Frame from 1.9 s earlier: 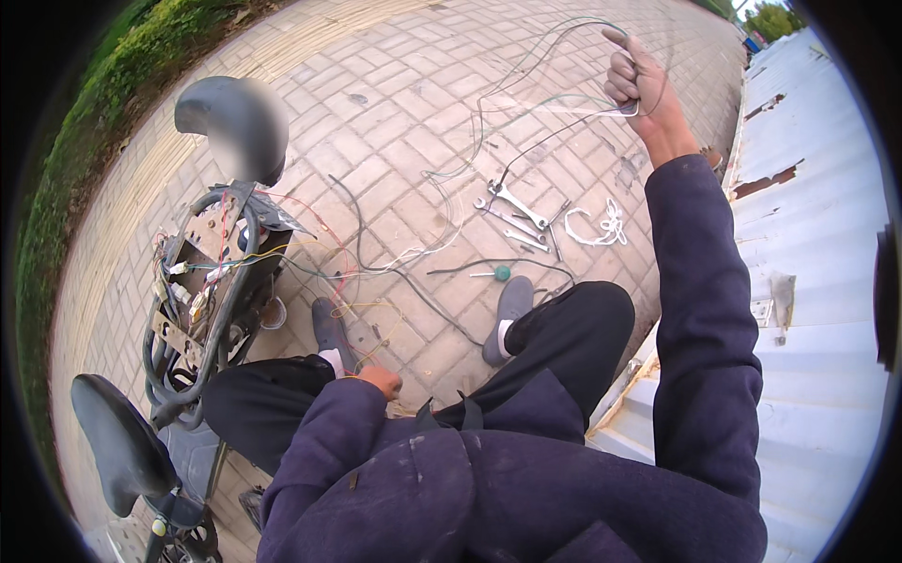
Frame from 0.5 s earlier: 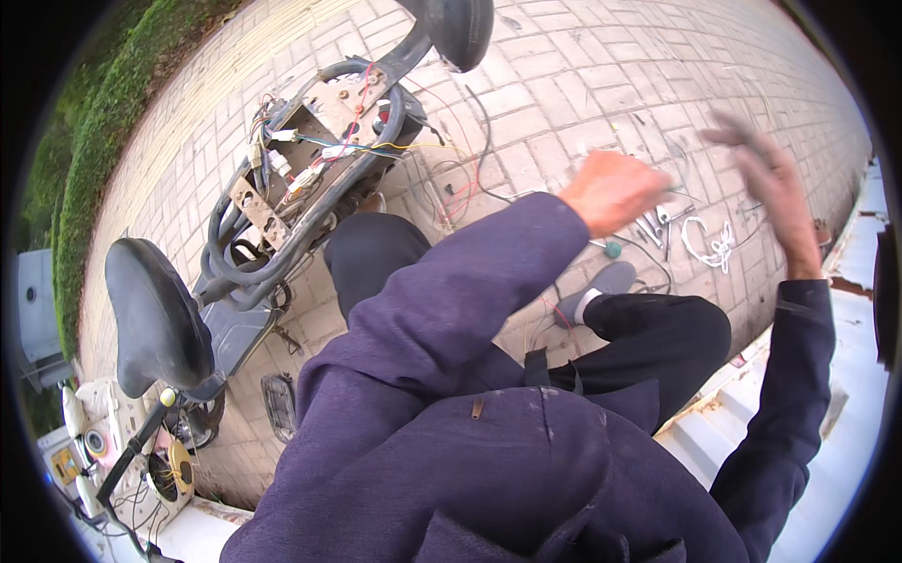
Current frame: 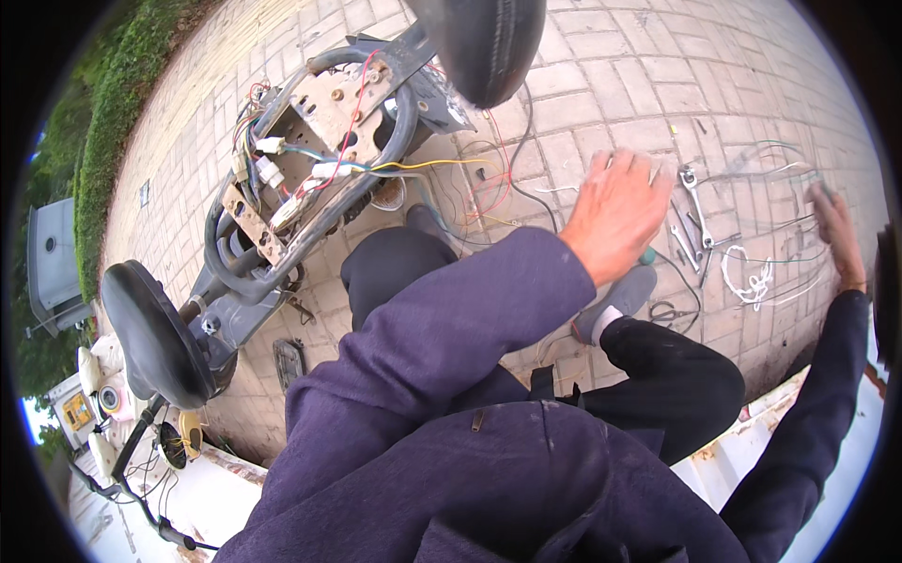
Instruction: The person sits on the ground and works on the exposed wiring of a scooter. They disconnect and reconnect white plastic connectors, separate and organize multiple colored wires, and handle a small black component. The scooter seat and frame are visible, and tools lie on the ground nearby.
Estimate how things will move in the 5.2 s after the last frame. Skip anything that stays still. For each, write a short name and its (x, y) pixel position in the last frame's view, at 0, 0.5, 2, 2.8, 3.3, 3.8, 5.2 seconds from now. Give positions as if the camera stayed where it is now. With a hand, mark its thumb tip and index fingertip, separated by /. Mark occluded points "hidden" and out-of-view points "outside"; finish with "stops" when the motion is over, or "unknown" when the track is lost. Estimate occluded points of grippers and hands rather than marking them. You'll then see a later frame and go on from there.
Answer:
bundle of white, green and grey wires: (733, 172) (577, 186) (531, 173) (541, 204) (522, 176) (551, 258) (551, 258)
red and black wire pair: (486, 162) (486, 162) (486, 162) (486, 162) (485, 107) (432, 63) (546, 47)
left hand: (655, 217)/(667, 177) (541, 302)/(537, 282) (500, 152)/(492, 135) (382, 232)/(361, 212) (368, 137)/(366, 115) (277, 23)/(283, 16) (538, 105)/(572, 57)
right hand: (818, 189)/(812, 191) (766, 157)/(777, 148) (519, 178)/(521, 167) (517, 229)/(515, 205) (520, 178)/(519, 164) (519, 163)/(511, 142) (588, 95)/(586, 100)

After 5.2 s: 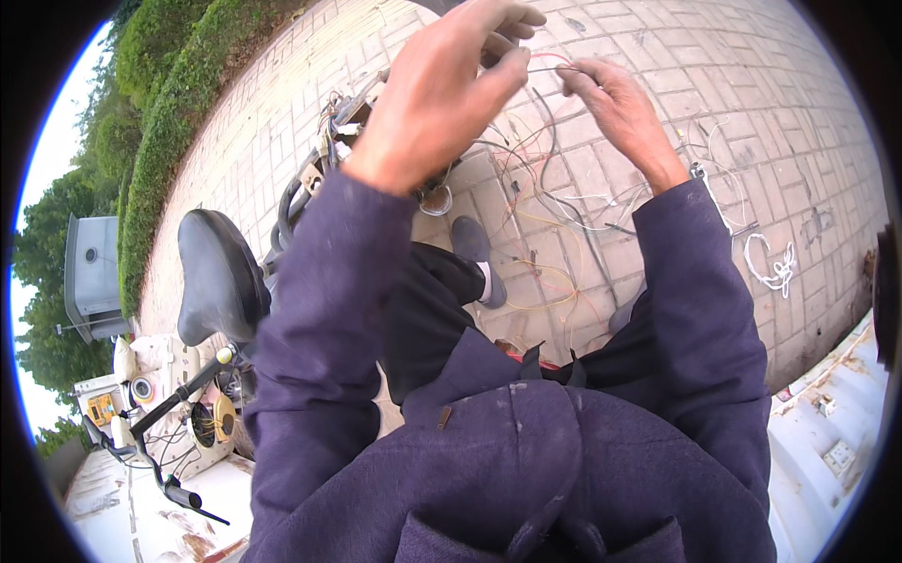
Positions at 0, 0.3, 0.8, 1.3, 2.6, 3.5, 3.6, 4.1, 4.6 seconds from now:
red and black wire pair: (550, 63) (556, 81) (575, 125) (599, 148) (581, 278) (393, 225) (374, 244) (429, 275) (402, 345)
left hand: (515, 57)/(530, 36) (470, 189)/(466, 173) (393, 155)/(426, 152) (284, 237)/(294, 243) (492, 217)/(484, 177) (98, 430)/(128, 440) (126, 448)/(151, 454) (226, 414)/(237, 424) (281, 411)/(289, 412)
right hand: (566, 74)/(571, 84) (575, 103)/(578, 120) (655, 125)/(652, 119) unknown

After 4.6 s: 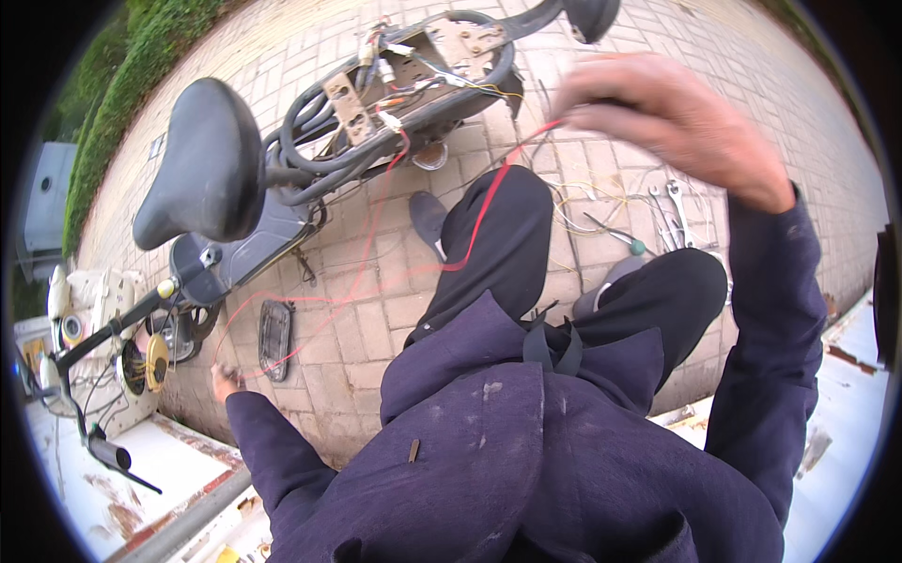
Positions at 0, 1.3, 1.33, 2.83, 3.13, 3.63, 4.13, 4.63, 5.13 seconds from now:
red and black wire pair: (381, 289) (396, 160) stops
yellow wire: (578, 190) (578, 190) (578, 190) (611, 192) (642, 210) (533, 282) (583, 188) (507, 122) (661, 259)
left hand: (219, 361)/(226, 363) (329, 410)/(341, 402) (324, 409)/(336, 401) (446, 153)/(458, 160) (436, 151)/(448, 162) (503, 181)/(485, 149) (516, 183)/(516, 184) (284, 169)/(294, 168) (545, 262)/(546, 240)
right hand: (581, 126)/(572, 114) (545, 117)/(542, 108) (539, 116)/(536, 106) (791, 214)/(786, 204) (863, 265)/(870, 247) (754, 163)/(752, 140) (662, 185)/(662, 175) (814, 176)/(803, 175) (834, 166)/(815, 145)

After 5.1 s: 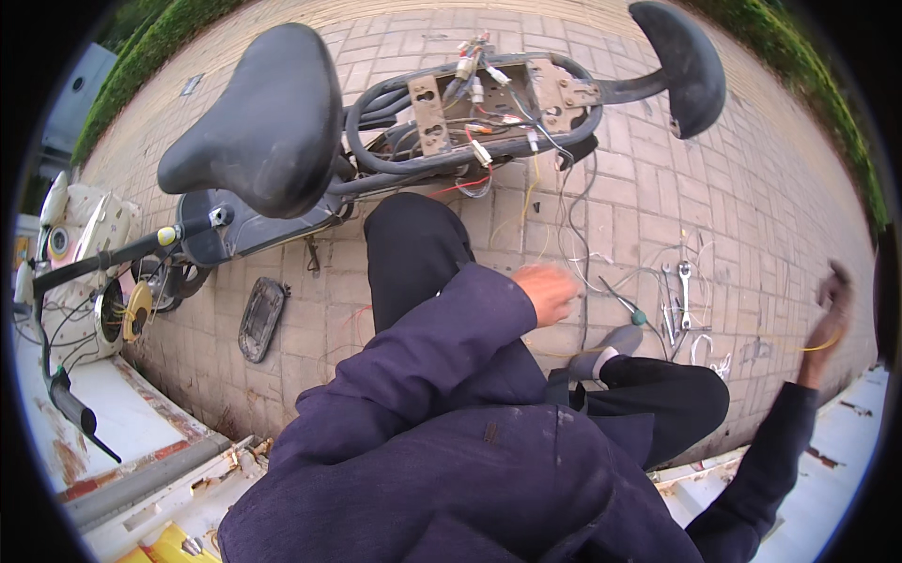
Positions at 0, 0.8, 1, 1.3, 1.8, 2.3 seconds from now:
bundle of white, green and grey wires: (581, 274) (581, 274) (581, 274) (581, 274) (690, 193) hidden
yellow wire: (662, 335) (546, 270) (543, 256) (537, 251) (544, 253) (497, 197)
left hand: (571, 320)/(575, 298) (537, 186)/(561, 218) (523, 187)/(541, 218) (574, 249)/(567, 284) (586, 250)/(564, 288) (581, 235)/(581, 231)
right hand: (842, 289)/(830, 267) (579, 333)/(563, 307) (641, 284)/(629, 263) (554, 212)/(564, 189) (690, 202)/(700, 186) (587, 236)/(575, 223)

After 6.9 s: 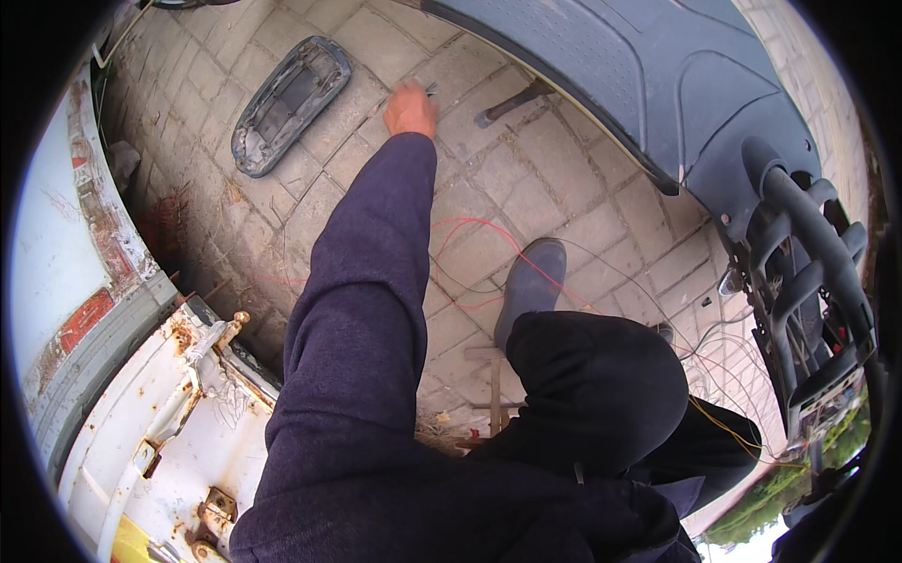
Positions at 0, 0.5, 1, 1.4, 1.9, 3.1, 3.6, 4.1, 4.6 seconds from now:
yellow wire: (726, 426) (726, 426) (726, 426) (726, 426) (726, 426) (738, 433) (734, 447) (725, 443) (723, 438)
small black component with short leads: (428, 93) (428, 91) (486, 164) (625, 449) (724, 530) (717, 474) (695, 479) (693, 469) (690, 463)
left hand: (432, 101)/(414, 92) (432, 103)/(419, 93) (481, 147)/(486, 146) (635, 437)/(650, 426) (742, 528)/(744, 522) (731, 470)/(728, 462) (709, 478)/(709, 469) (717, 463)/(710, 458) (711, 454)/(704, 451)

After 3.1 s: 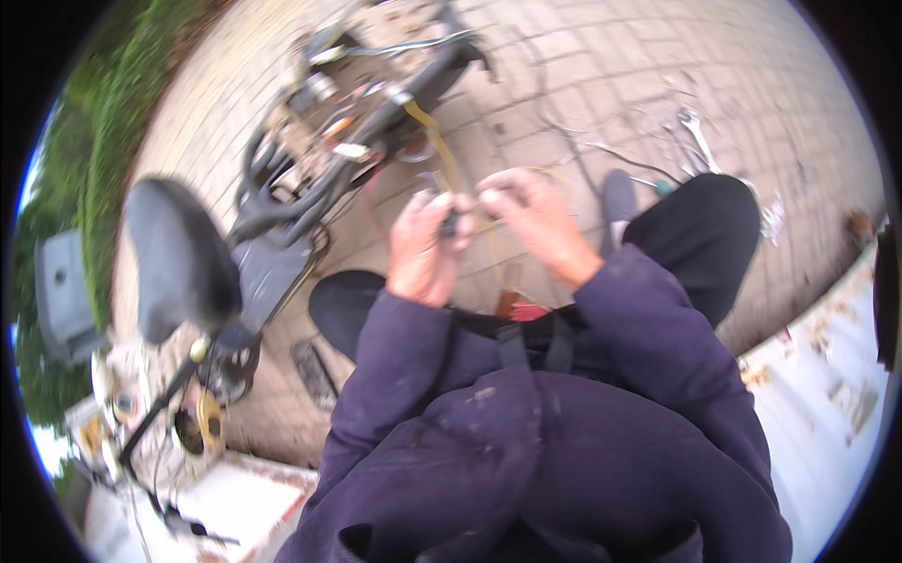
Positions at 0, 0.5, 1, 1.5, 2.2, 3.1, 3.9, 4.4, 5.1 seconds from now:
yellow wire: (454, 169) (455, 180) (461, 190) (463, 190) (479, 201) (479, 199) (448, 149) (445, 105) (523, 259)
small black component with short leads: (448, 221) (478, 242) (457, 250) (462, 249) (447, 243) (454, 233) (445, 209) (440, 213) (434, 218)
left hand: (444, 198)/(448, 199) (475, 221)/(484, 213) (437, 224)/(461, 218) (443, 226)/(465, 222) (432, 226)/(440, 223) (416, 227)/(447, 210) (459, 202)/(462, 198) (461, 188)/(467, 187) (434, 211)/(448, 204)
right hand: (486, 196)/(483, 191) (476, 206)/(471, 207) (459, 217)/(454, 218) (464, 210)/(460, 215) (457, 243)/(464, 239) (469, 222)/(468, 231) (469, 200)/(477, 206) (464, 172)/(476, 176) (445, 199)/(454, 201)

